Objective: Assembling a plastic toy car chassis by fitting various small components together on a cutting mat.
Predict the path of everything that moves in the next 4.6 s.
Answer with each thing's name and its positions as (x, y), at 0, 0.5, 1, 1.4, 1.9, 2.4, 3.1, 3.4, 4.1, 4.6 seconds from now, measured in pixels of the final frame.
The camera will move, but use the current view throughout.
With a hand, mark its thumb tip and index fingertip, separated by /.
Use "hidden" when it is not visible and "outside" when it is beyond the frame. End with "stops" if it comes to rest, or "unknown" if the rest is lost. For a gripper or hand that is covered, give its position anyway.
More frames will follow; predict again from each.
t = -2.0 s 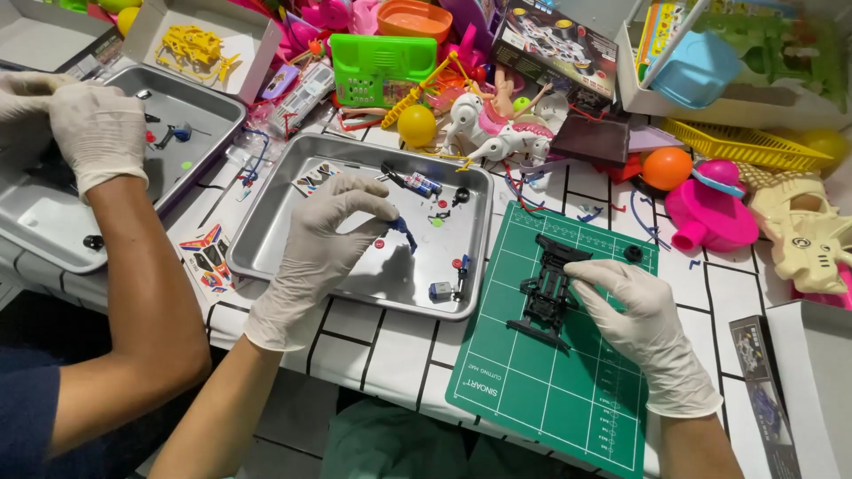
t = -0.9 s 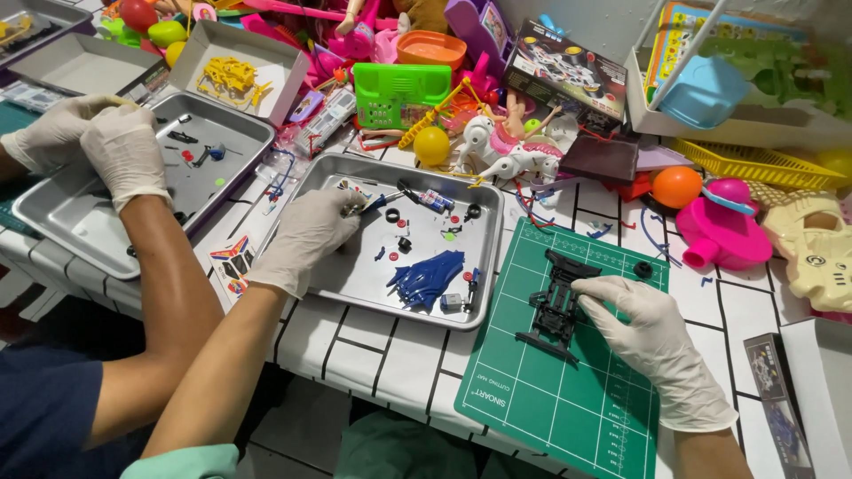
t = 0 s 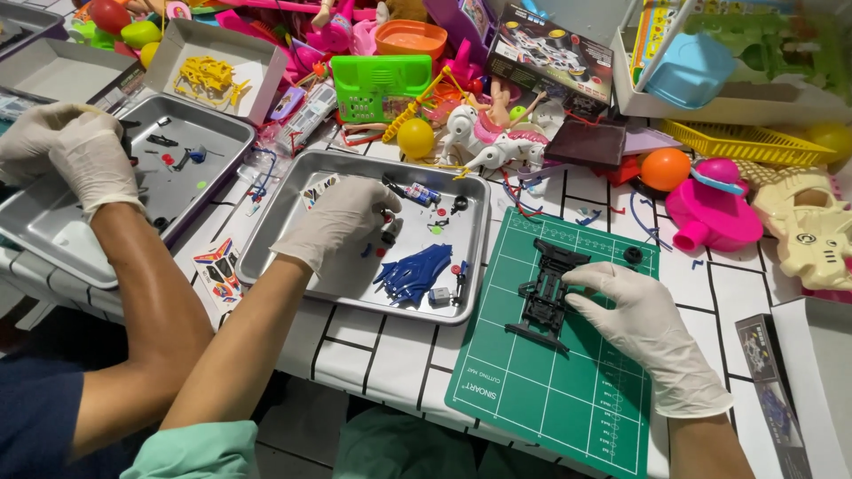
small black wheel: (389, 236) (371, 234) (355, 232) (356, 241) hidden hidden hidden hidden hidden (354, 243)
left hand: (385, 216)/(398, 211) (383, 245)/(396, 232) (351, 228)/(364, 225) (348, 235)/(361, 230) (419, 229)/(431, 217) (420, 234)/(426, 227) (396, 234)/(404, 228) (395, 234)/(402, 230) (392, 229)/(399, 224) (356, 226)/(360, 217)

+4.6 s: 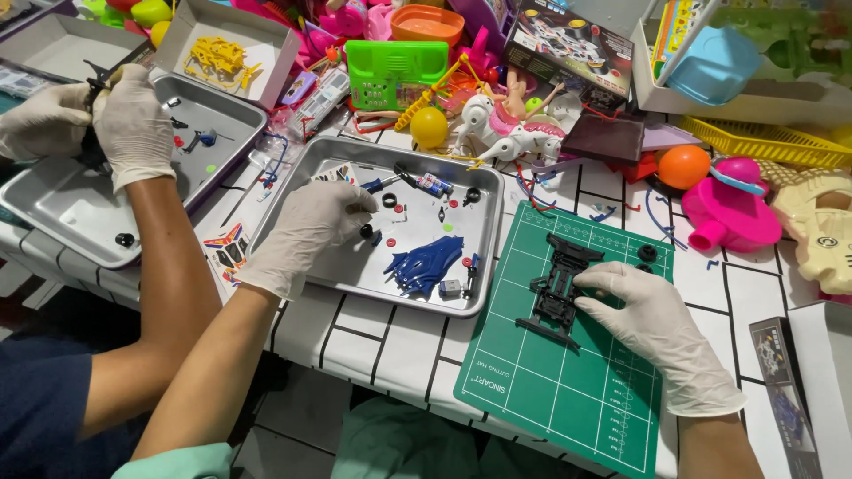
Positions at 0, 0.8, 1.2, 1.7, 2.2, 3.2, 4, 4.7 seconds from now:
flat black plastic clip: (470, 279) (470, 279) (470, 279) (470, 279) (470, 279) (470, 279) (446, 258) (424, 238)
left hand: (368, 215)/(373, 205) (385, 243)/(387, 242) (378, 210)/(371, 211) (380, 217)/(368, 218) (376, 217)/(365, 216) (393, 222)/(388, 218) (466, 270)/(472, 263) (421, 231)/(415, 221)

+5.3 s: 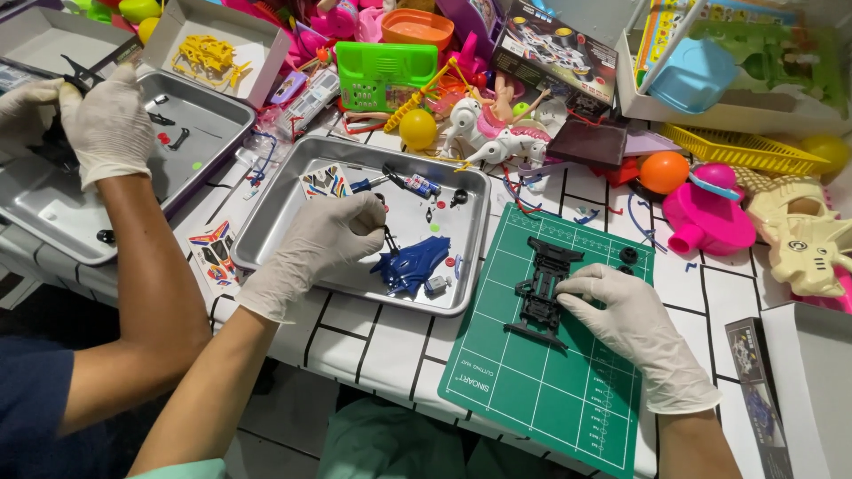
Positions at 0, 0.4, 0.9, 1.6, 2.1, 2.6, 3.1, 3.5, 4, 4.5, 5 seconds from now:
small lime green gear: (435, 226) (435, 226) (435, 226) (435, 226) (435, 226) hidden hidden hidden (574, 284) (570, 291) hidden
flat black plastic clip: (390, 241) (384, 233) (377, 234) (351, 266) hidden hidden hidden (363, 266) stops
left hand: (382, 236)/(381, 226) (370, 227)/(390, 200) (371, 230)/(377, 219) (352, 255)/(360, 243) (412, 250)/(419, 242) (436, 234)/(438, 228) (437, 228)/(445, 217) (543, 254)/(558, 244) (573, 289)/(591, 276) (570, 293)/(582, 283) (557, 288)/(576, 292)
right hand: (561, 297)/(557, 289) (562, 294)/(558, 286) (562, 295)/(556, 286) (561, 297)/(554, 287) (563, 296)/(558, 286) (571, 291)/(566, 280) (711, 241)/(725, 222) (634, 268)/(652, 250) (619, 263)/(606, 250) (590, 299)/(576, 289) (601, 305)/(589, 304)

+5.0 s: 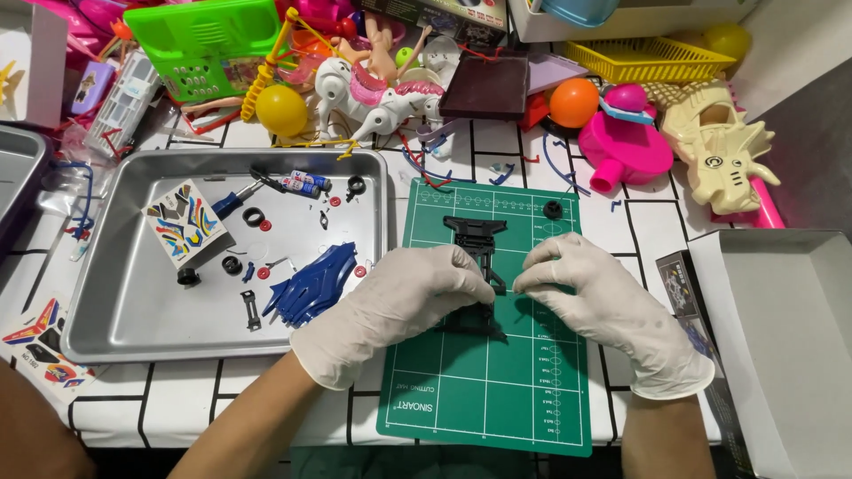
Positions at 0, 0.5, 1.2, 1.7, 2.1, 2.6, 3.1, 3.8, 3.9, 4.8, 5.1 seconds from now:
black car chassis: (473, 277) (474, 278) (476, 281) (478, 280) (478, 279) (478, 279) (475, 274) (478, 267) (481, 267) (492, 280) (491, 283)
left hand: (475, 291)/(495, 294) (475, 292)/(485, 297) (482, 303)/(477, 300) (491, 301)/(478, 300) (490, 297)/(481, 298) (482, 299)/(475, 299) (484, 292)/(482, 301) (476, 277)/(486, 290) (467, 291)/(487, 290) (468, 295)/(488, 286) (480, 298)/(495, 290)
right hand: (528, 288)/(515, 290) (525, 307)/(520, 308) (514, 310)/(509, 306) (516, 307)/(511, 305) (518, 306)/(513, 306) (515, 303)/(512, 305) (513, 301)/(514, 307) (515, 286)/(509, 294) stops

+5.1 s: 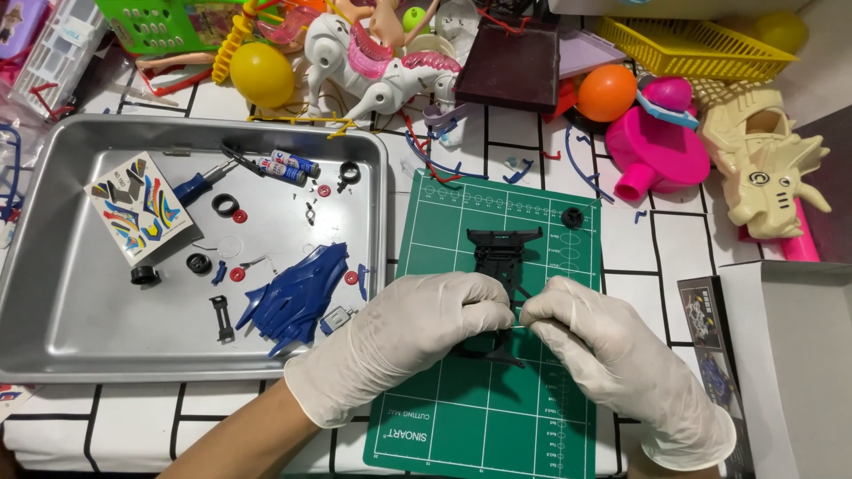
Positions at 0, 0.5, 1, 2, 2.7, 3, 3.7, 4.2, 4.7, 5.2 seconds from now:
black car chassis: (495, 293) (486, 288) (489, 281) (482, 283) (482, 281) (486, 283) (470, 274) (481, 261) (484, 268) (473, 257)
small lime green gear: hidden hidden hidden hidden hidden hidden hidden (516, 266) (523, 270) (501, 309)
black wheel with metal axle: hidden hidden (554, 320) (541, 322) (539, 329) (543, 319) (553, 297) (560, 282) (569, 288) (564, 301)
left hand: (492, 328)/(510, 320) (475, 316)/(491, 313) (461, 301)/(488, 292) (443, 301)/(478, 305) (436, 298)/(475, 306) (434, 299)/(477, 307) (442, 286)/(488, 279) (471, 270)/(443, 213) (452, 244)/(513, 274) (484, 285)/(496, 255)
right hand: (540, 324)/(528, 325) (525, 321)/(515, 322) (513, 315)/(509, 313) (501, 315)/(500, 320) (497, 314)/(496, 319) (499, 316)/(496, 307) (495, 297)/(488, 302) (533, 272)/(529, 268) (542, 278)/(536, 271) (524, 306)/(516, 296)

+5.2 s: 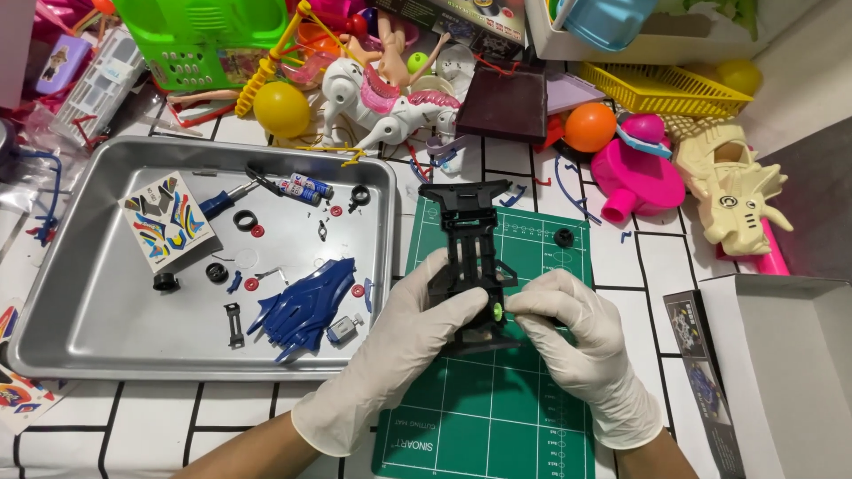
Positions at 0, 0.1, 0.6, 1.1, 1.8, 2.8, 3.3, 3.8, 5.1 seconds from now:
black car chassis: (473, 266) (476, 268) (475, 266) (476, 270) (458, 253) (458, 254) (461, 255) (455, 249) (461, 256)
black wheel with metal axle: (555, 306) (554, 308) (549, 320) (551, 317) (548, 295) (542, 308) (544, 306) (538, 303) (536, 303)
left hand: (483, 290)/(492, 266) (481, 286)/(493, 264) (503, 316)/(476, 239) (503, 318)/(487, 271) (491, 298)/(473, 246) (490, 300)/(478, 261) (494, 302)/(479, 266) (491, 297)/(479, 257) (494, 304)/(482, 267)
right hand: (519, 311)/(511, 302) (516, 314)/(511, 309) (514, 319)/(521, 317) (515, 319)/(534, 318) (542, 317)/(543, 274) (538, 321)/(539, 290) (543, 315)/(538, 288) (530, 317)/(530, 287) (530, 318)/(521, 294)

